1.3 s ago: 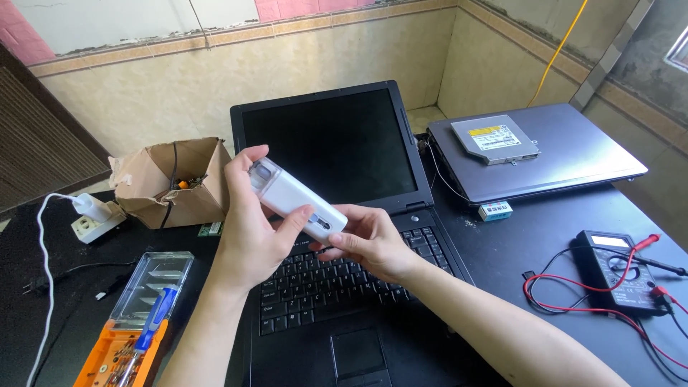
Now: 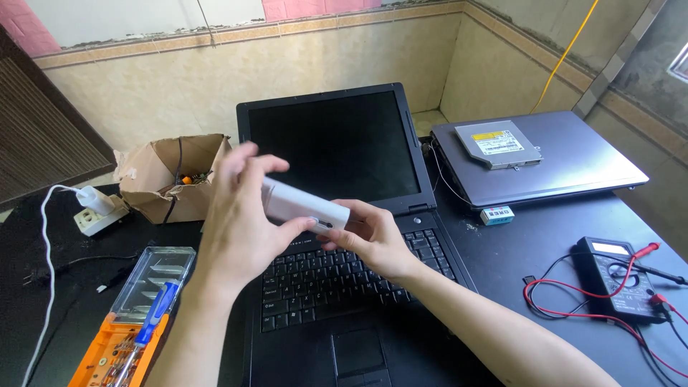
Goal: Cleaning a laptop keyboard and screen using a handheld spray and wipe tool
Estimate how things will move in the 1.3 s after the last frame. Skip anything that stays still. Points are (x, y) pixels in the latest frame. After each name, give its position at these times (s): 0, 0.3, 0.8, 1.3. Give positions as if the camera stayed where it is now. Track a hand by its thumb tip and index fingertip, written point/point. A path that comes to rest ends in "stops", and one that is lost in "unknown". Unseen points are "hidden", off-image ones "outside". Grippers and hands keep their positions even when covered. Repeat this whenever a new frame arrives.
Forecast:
white spray and wipe cleaning tool: (303, 207) (299, 227) stops
left hand: (309, 227)/(282, 169) (305, 238)/(310, 211) (314, 240)/(307, 226) (315, 242)/(301, 227)

